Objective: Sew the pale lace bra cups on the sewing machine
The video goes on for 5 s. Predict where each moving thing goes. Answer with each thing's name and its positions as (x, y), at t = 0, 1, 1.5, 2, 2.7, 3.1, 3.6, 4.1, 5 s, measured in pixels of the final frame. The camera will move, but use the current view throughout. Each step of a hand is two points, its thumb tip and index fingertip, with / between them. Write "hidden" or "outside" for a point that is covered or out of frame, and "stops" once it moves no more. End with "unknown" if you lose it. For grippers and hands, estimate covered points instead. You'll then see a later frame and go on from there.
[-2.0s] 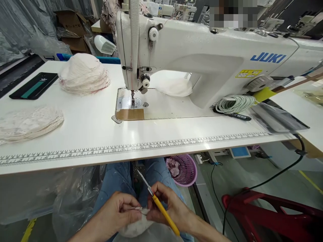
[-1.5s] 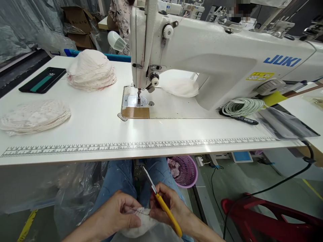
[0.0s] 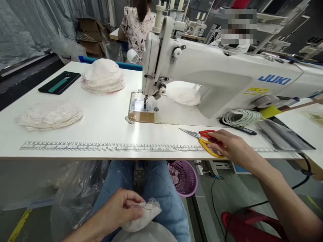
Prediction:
sewn pale lace bra cup: (141, 216) (136, 220) (138, 218) (136, 220) (137, 218) (135, 221) (136, 218) stops
left hand: (149, 214)/(146, 209) (141, 218)/(137, 222) (139, 222)/(134, 224) (136, 221)/(137, 225) (131, 224)/(133, 227) (131, 220)/(134, 226) (129, 222)/(134, 224) (122, 225)/(129, 226) (133, 221)/(129, 230)
right hand: (209, 141)/(208, 137) (140, 216)/(144, 213) (143, 210)/(147, 213) (142, 213)/(144, 214) (142, 215)/(145, 211) (145, 211)/(147, 209) (148, 203)/(152, 205) (145, 205)/(149, 207) (136, 218)/(140, 216)

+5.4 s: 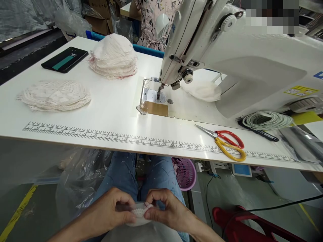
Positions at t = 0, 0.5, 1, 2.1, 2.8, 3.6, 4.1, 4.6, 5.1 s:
sewn pale lace bra cup: (139, 214) (141, 216) (137, 216) (139, 217) (138, 218) (133, 216) (132, 217) (132, 215) (133, 218)
left hand: (135, 219)/(135, 221) (137, 218)/(137, 224) (138, 225)/(139, 222) (136, 223)/(137, 224) (133, 223)/(139, 222) (133, 220)/(130, 224) (133, 218)/(130, 223) (135, 214)/(130, 222) (128, 223)/(132, 223)
right hand: (143, 216)/(146, 213) (142, 227)/(145, 218) (140, 226)/(143, 223) (144, 217)/(144, 218) (146, 214)/(146, 215) (133, 211)/(140, 212) (130, 225)/(137, 214) (131, 223)/(139, 214) (137, 217)/(140, 216)

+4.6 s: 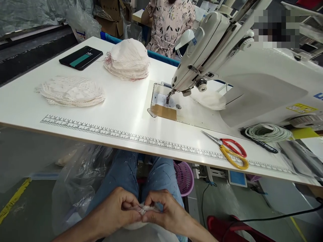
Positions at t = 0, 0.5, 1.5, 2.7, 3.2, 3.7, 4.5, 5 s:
sewn pale lace bra cup: (140, 215) (140, 218) (139, 218) (143, 215) (122, 134) (132, 58) (129, 57) (129, 57)
pale lace cup piece: hidden hidden hidden hidden hidden hidden (65, 89) (107, 103)
left hand: (143, 215)/(137, 223) (136, 223)/(138, 224) (135, 212)/(141, 218) (129, 222)/(134, 225) unknown
right hand: (140, 223)/(146, 215) (145, 217)/(147, 217) (155, 208)/(157, 206) (160, 198)/(163, 198) (152, 82)/(153, 100) (146, 33)/(149, 35) (94, 93)/(92, 90) (122, 105)/(121, 104)

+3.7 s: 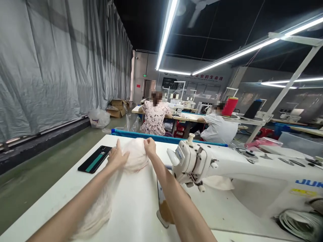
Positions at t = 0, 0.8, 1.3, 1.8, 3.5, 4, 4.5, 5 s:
pale lace cup piece: hidden (79, 211) (115, 226) outside hidden hidden hidden outside
pale lace cup piece: hidden hidden hidden hidden outside (219, 238) (213, 232) (213, 232)
sheer mesh lining piece: hidden hidden hidden hidden hidden (210, 185) (268, 222) hidden
right hand: (144, 137)/(146, 136) (101, 211)/(100, 207) (131, 236)/(130, 232) outside (218, 190)/(213, 189) (211, 178)/(209, 171) (293, 207)/(291, 222) outside

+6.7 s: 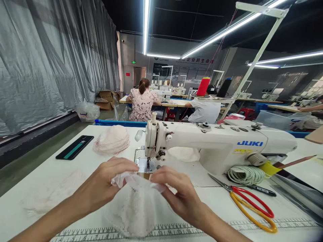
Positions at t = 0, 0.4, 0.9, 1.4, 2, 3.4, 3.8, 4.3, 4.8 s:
pale lace cup piece: (132, 215) (127, 214) hidden hidden hidden hidden hidden (126, 194) (126, 194)
sheer mesh lining piece: (137, 188) (129, 209) hidden hidden hidden hidden hidden (126, 196) (126, 196)
sheer mesh lining piece: hidden hidden hidden (181, 156) (188, 157) (191, 158) (248, 168) outside outside
left hand: (128, 174)/(138, 173) (123, 195)/(134, 201) unknown
right hand: (160, 185)/(152, 187) (148, 221)/(146, 223) (186, 156)/(185, 150) (183, 152)/(183, 148) (188, 154)/(187, 152) (202, 156)/(197, 158) (279, 167)/(262, 168) outside outside

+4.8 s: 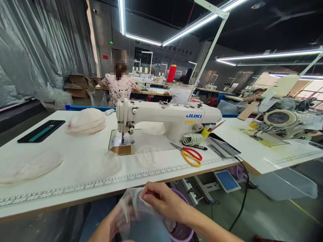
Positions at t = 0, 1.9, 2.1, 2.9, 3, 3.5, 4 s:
pale lace cup piece: (98, 167) (108, 171) (111, 170) (121, 166) (121, 166) (121, 166) (118, 165)
pale lace cup piece: (145, 157) (148, 153) (152, 143) (155, 138) stops
sheer mesh lining piece: (97, 168) (107, 171) (110, 170) (120, 166) (121, 167) (121, 166) (118, 165)
sheer mesh lining piece: (140, 218) (149, 154) (153, 144) (156, 139) stops
left hand: (134, 232)/(136, 196) (94, 173)/(103, 164) unknown
right hand: (141, 199)/(146, 205) (155, 153)/(151, 150) (151, 142)/(147, 141) (125, 156)/(128, 159) (126, 156)/(129, 158) (119, 154)/(128, 153) (123, 147)/(122, 151)

